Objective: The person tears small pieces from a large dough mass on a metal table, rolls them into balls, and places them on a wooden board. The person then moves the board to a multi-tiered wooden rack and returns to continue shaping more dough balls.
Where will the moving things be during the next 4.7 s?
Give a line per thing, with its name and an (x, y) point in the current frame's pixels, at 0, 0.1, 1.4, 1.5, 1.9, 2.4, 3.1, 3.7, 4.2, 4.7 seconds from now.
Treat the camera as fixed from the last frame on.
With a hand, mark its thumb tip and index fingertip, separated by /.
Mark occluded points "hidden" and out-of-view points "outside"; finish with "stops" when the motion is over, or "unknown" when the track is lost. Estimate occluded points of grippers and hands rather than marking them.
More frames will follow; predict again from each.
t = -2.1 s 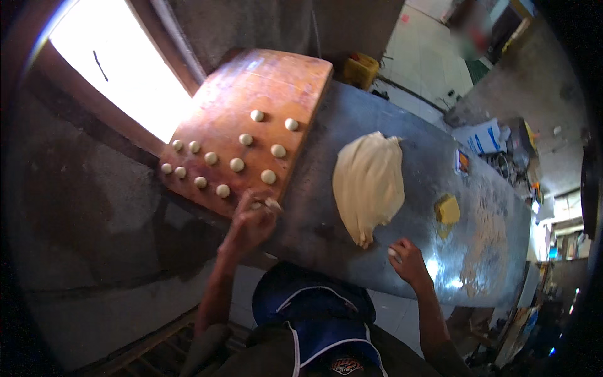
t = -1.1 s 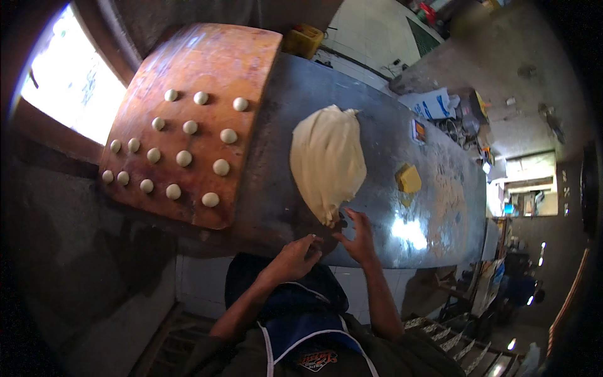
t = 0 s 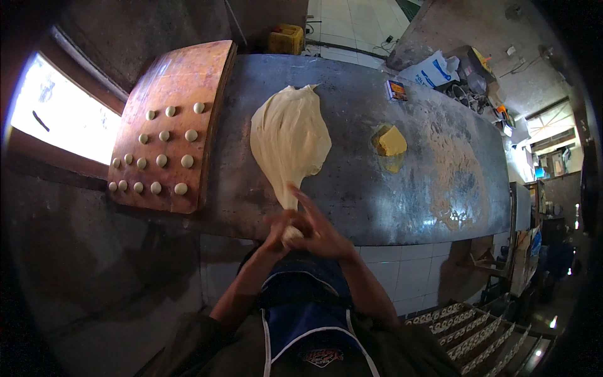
small dough ball: hidden hidden (249, 197) (250, 198) (254, 199) (258, 202) (239, 205) (151, 166) (130, 137) (130, 137)
small dough ball: (292, 236) (274, 216) (353, 217) hidden hidden hidden hidden (299, 169) (139, 117) (139, 117)
left hand: (291, 203)/(299, 213) (292, 209)/(298, 217) (245, 180)/(235, 167) (254, 170)/(244, 161) (251, 172)/(244, 164) (258, 193)/(252, 188) (244, 200)/(239, 188) (158, 173)/(150, 163) (131, 156)/(109, 141) (285, 206)/(283, 191)
right hand: (288, 227)/(276, 226) (270, 210)/(263, 215) (342, 212)/(352, 203) (330, 187)/(345, 177) (333, 195)/(340, 190) (321, 209)/(328, 204) (340, 198)/(347, 197) (293, 176)/(290, 159) (151, 119)/(146, 88) (344, 207)/(349, 200)

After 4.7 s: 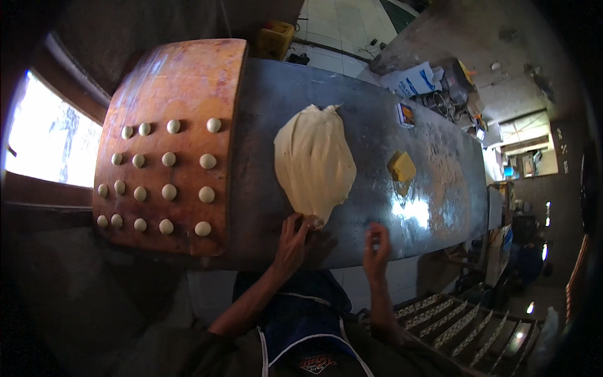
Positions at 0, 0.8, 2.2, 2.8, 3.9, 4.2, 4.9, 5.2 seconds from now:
small dough ball: hidden hidden hidden (276, 237) (171, 212) (135, 200) (102, 161) (102, 161)
small dough ball: hidden (338, 283) hidden (351, 239) (371, 234) (278, 182) (110, 134) (110, 134)
left hand: (311, 235)/(311, 221) (304, 220)/(318, 226) (265, 201)/(257, 194) (275, 226)/(270, 223) (260, 260)/(266, 252) (146, 206)/(136, 191) (115, 219)/(94, 206) (277, 272)/(279, 264)
right hand: (366, 232)/(368, 224) (329, 281)/(321, 272) (350, 214)/(356, 210) (349, 228)/(356, 225) (369, 238)/(371, 228) (281, 191)/(270, 175) (143, 134)/(132, 113) (312, 206)/(314, 192)

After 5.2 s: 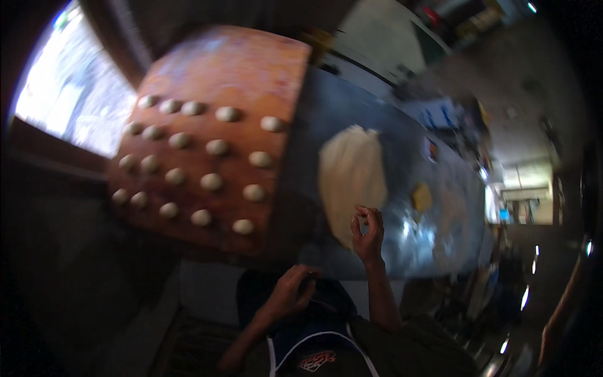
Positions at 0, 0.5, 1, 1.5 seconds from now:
left hand: (309, 280)/(313, 272) (330, 247)/(335, 252) (332, 248)/(330, 255) (339, 249)/(341, 254)
right hand: (347, 223)/(352, 211) (339, 269)/(345, 254) (342, 254)/(335, 256) (362, 275)/(352, 273)

